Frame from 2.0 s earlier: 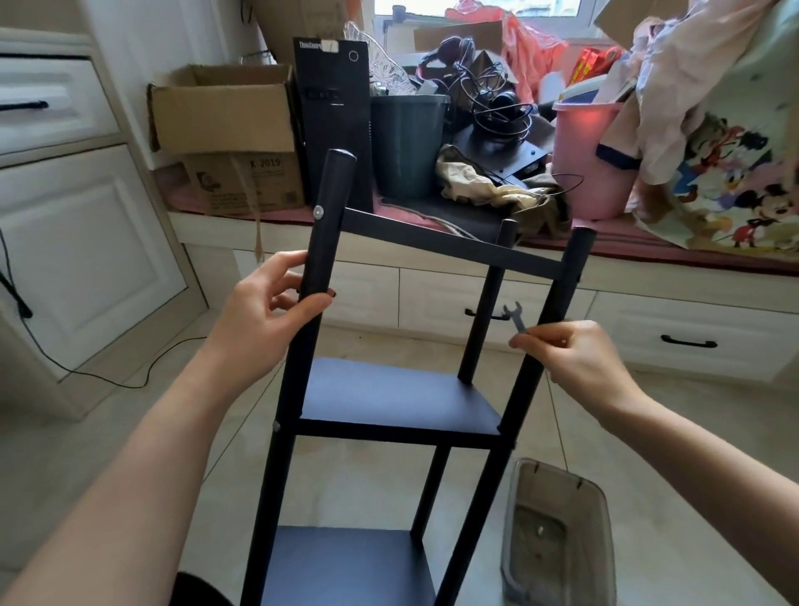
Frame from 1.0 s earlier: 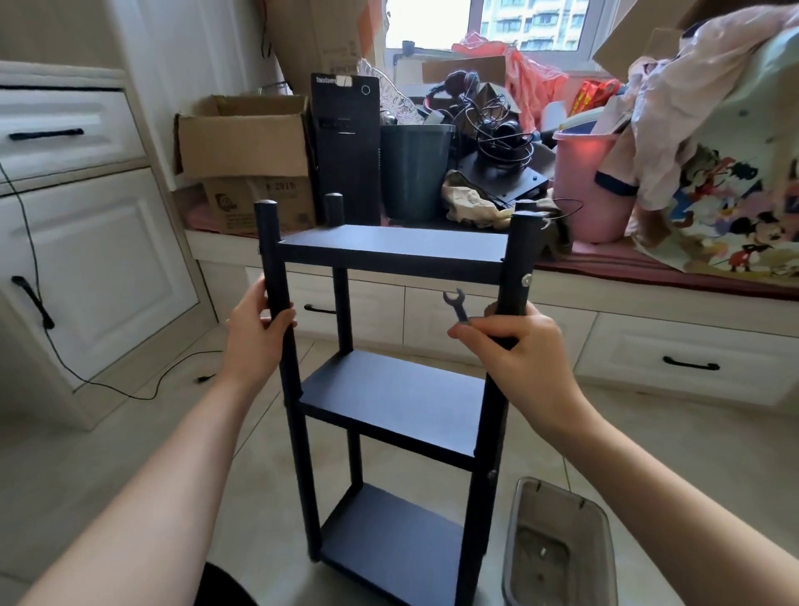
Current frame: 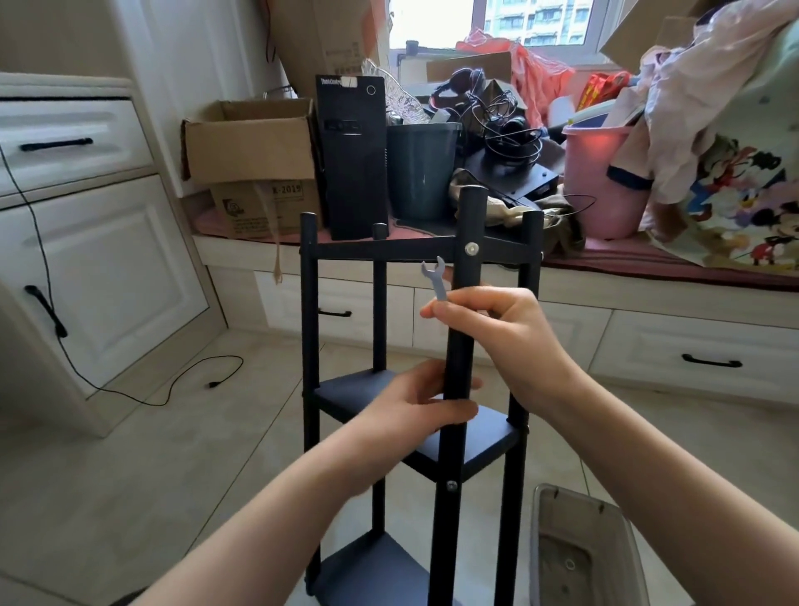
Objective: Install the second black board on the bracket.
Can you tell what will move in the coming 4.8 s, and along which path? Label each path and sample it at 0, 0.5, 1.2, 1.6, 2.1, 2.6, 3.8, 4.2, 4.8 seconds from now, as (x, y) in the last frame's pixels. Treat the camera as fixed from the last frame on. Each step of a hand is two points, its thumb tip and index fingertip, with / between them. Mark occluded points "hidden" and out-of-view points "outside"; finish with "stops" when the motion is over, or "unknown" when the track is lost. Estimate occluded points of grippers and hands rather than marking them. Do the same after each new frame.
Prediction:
black three-tier shelf rack: (424, 437) (449, 425) (436, 432) (433, 428) (437, 429) (430, 434) (444, 433) (437, 434) (436, 434)
small silver wrench: (437, 280) (469, 269) (432, 283) (427, 265) (422, 262) hidden (436, 262) (424, 262) (426, 262)
left hand: (477, 404)/(478, 370) (448, 334)/(443, 359) (410, 315)/(412, 341) (405, 314)/(402, 348) (408, 318)/(408, 345) (412, 320)/(410, 357) (409, 317)/(405, 352) stops
right hand: (433, 304)/(422, 309) (460, 296)/(453, 295) (437, 306)/(423, 318) (431, 276)/(417, 285) (420, 274)/(409, 288) (410, 275)/(398, 288) (435, 272)/(427, 280) (418, 271)/(411, 280) (420, 272)/(409, 280)

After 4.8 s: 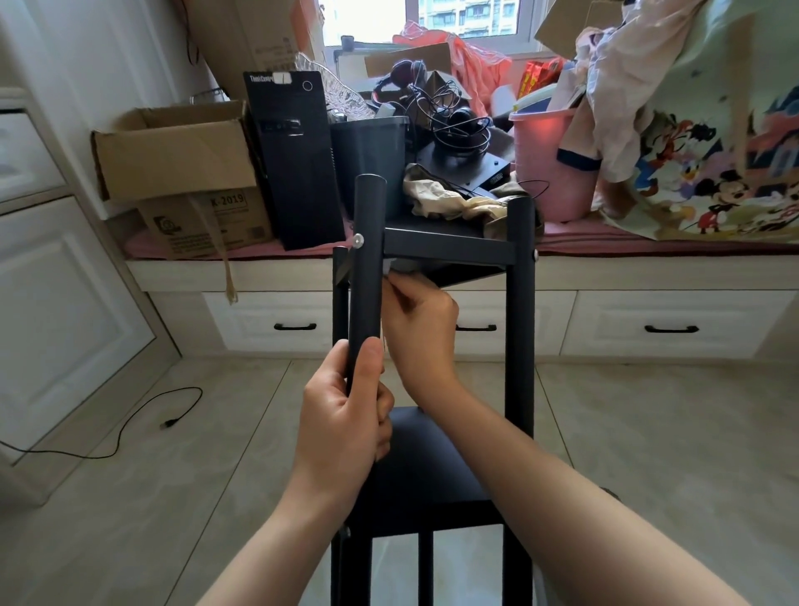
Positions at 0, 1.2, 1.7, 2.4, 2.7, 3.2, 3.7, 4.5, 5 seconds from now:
black three-tier shelf rack: (422, 469) (431, 467) (428, 470) (428, 475) (426, 478) (427, 470) (434, 453) (437, 453) (426, 462)
small silver wrench: (387, 267) (391, 271) (390, 274) (389, 279) (445, 323) (513, 305) (507, 293) (487, 310) (452, 318)
left hand: (374, 340)/(374, 374) (376, 334)/(371, 373) (377, 337)/(378, 373) (378, 338)/(380, 373) (372, 336)/(377, 372) (387, 337)/(380, 363) (377, 333)/(374, 356) (347, 323)/(356, 359) (316, 350)/(316, 313)
right hand: (382, 279)/(371, 290) (389, 285)/(392, 307) (372, 281)/(374, 308) (377, 304)/(379, 334) (440, 350)/(440, 362) (493, 336)/(484, 342) (484, 325)/(480, 335) (479, 349)/(470, 351) (451, 358)/(440, 360)

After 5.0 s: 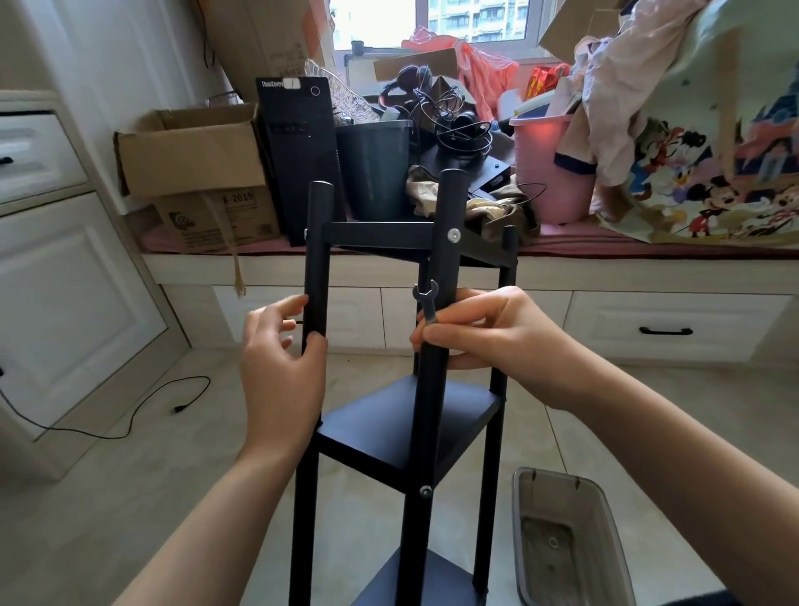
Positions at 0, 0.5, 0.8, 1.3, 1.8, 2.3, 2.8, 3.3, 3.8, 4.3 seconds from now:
black three-tier shelf rack: (399, 425) (409, 424) (431, 416) (421, 421) (411, 420) (406, 418) (430, 419) (440, 429) stops
small silver wrench: (427, 301) (407, 297) (414, 284) (443, 268) (422, 289) (404, 281) (439, 280) (433, 271) stops
left hand: (311, 331)/(311, 297) (388, 360)/(432, 377) (419, 374)/(430, 376) (401, 361)/(410, 395) (382, 342)/(395, 357) (378, 326)/(386, 337) (410, 321)/(419, 335) (411, 321)/(423, 335) stops
right hand: (425, 336)/(416, 338) (405, 327)/(396, 328) (406, 318)/(396, 324) (433, 299)/(416, 304) (414, 315)/(404, 326) (400, 307)/(387, 319) (434, 303)/(420, 316) (431, 290)/(416, 304) (421, 285)/(413, 303) (425, 281)/(412, 291)

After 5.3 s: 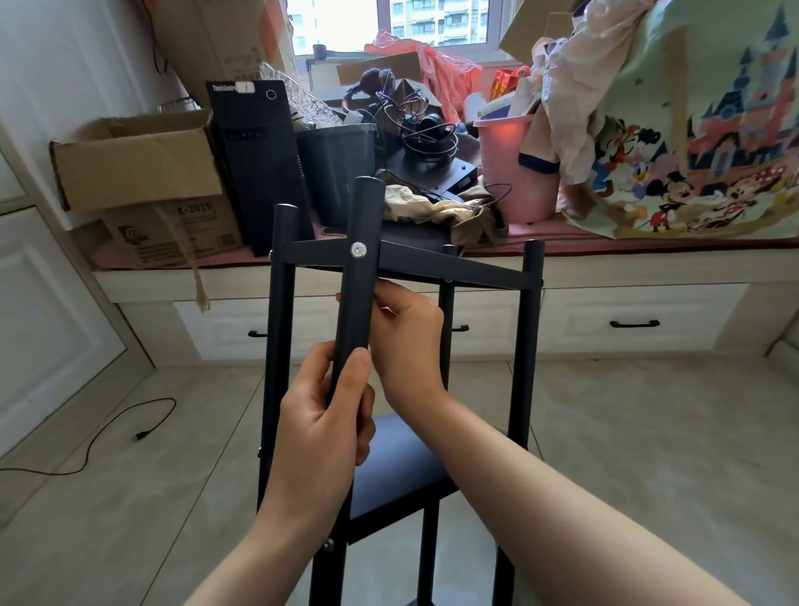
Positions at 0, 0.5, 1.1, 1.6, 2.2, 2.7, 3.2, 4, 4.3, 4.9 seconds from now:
small silver wrench: (372, 285) (368, 288) (364, 280) (355, 279) (351, 283) (371, 289) (375, 284) hidden hidden (428, 337)
left hand: (362, 353)/(375, 363) (335, 339)/(342, 372) (334, 348)/(348, 366) (330, 352)/(344, 368) (329, 348)/(345, 366) (334, 353)/(348, 371) (338, 353)/(352, 371) (348, 346)/(363, 366) (342, 351)/(355, 369) (351, 340)/(361, 368)
right hand: (359, 287)/(348, 304) (369, 306)/(353, 311) (359, 294)/(350, 302) (347, 289)/(340, 301) (348, 298)/(335, 303) (370, 306)/(360, 320) (376, 299)/(362, 299) (358, 284)/(347, 280) (355, 286)/(342, 287) (434, 357)/(423, 367)

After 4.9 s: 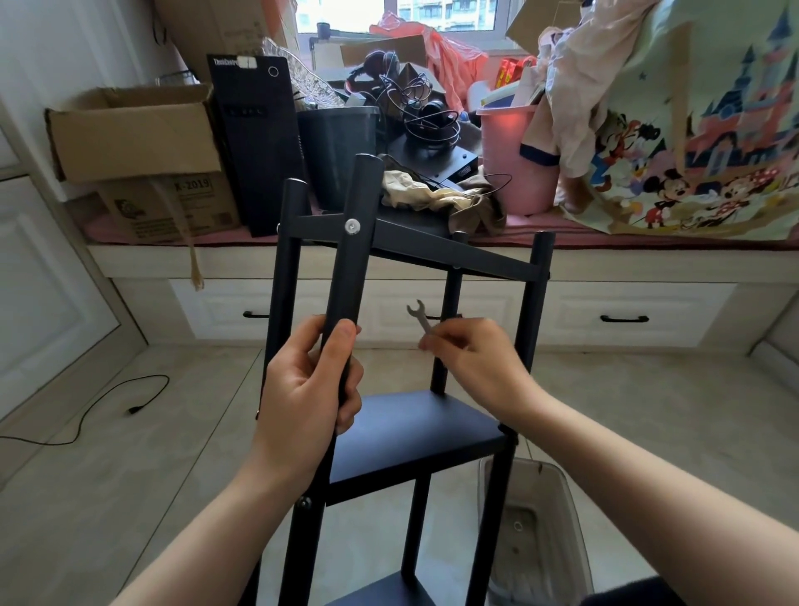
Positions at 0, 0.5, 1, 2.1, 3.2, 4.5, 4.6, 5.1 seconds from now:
black three-tier shelf rack: (393, 435) (394, 433) (384, 421) (375, 412) (342, 418) (381, 435) (390, 434) (411, 454)
small silver wrench: (422, 317) (506, 335) (497, 326) (464, 313) (396, 285) (425, 252) (424, 255) (409, 277)
left hand: (348, 313)/(356, 341) (363, 330)/(351, 351) (332, 313)/(325, 323) (275, 332)/(268, 338) (242, 372)/(175, 319) (372, 326)/(390, 360) (372, 331)/(393, 359) (365, 322)/(406, 362)
right hand: (427, 336)/(416, 346) (503, 354)/(502, 356) (495, 345)/(487, 352) (460, 330)/(456, 331) (398, 311)/(386, 313) (418, 286)/(398, 291) (414, 287)/(397, 294) (406, 301)/(397, 315)

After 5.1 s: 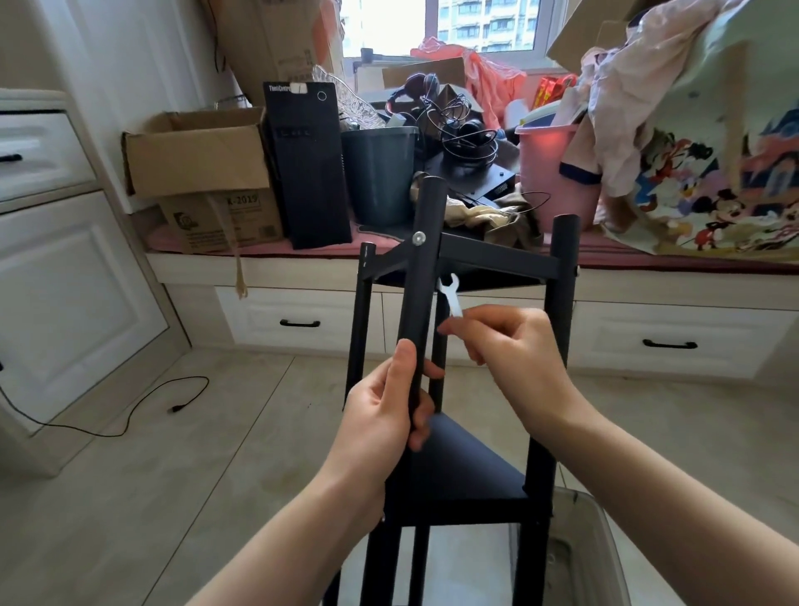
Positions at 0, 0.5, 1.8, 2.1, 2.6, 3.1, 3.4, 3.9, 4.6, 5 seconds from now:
black three-tier shelf rack: (452, 472) (459, 483) (470, 482) (471, 479) (474, 482) (481, 479) stops
small silver wrench: (452, 296) (461, 283) hidden hidden (464, 290) (477, 280) (463, 279) stops
left hand: (412, 339)/(447, 380) (422, 352)/(453, 395) (425, 358)/(449, 401) (421, 352)/(446, 403) (428, 356)/(451, 408) (435, 354)/(454, 408) (434, 350)/(454, 408) (428, 354)/(439, 402) (429, 350)/(446, 405) (435, 353)/(451, 404)
right hand: (448, 319)/(439, 333) (460, 298)/(444, 300) (429, 291)/(416, 288) (431, 290)/(425, 304) (461, 313)/(450, 321) (470, 294)/(462, 318) (454, 289)/(443, 308) (434, 280)/(425, 303) (452, 305)/(439, 317) (450, 291)/(455, 322)

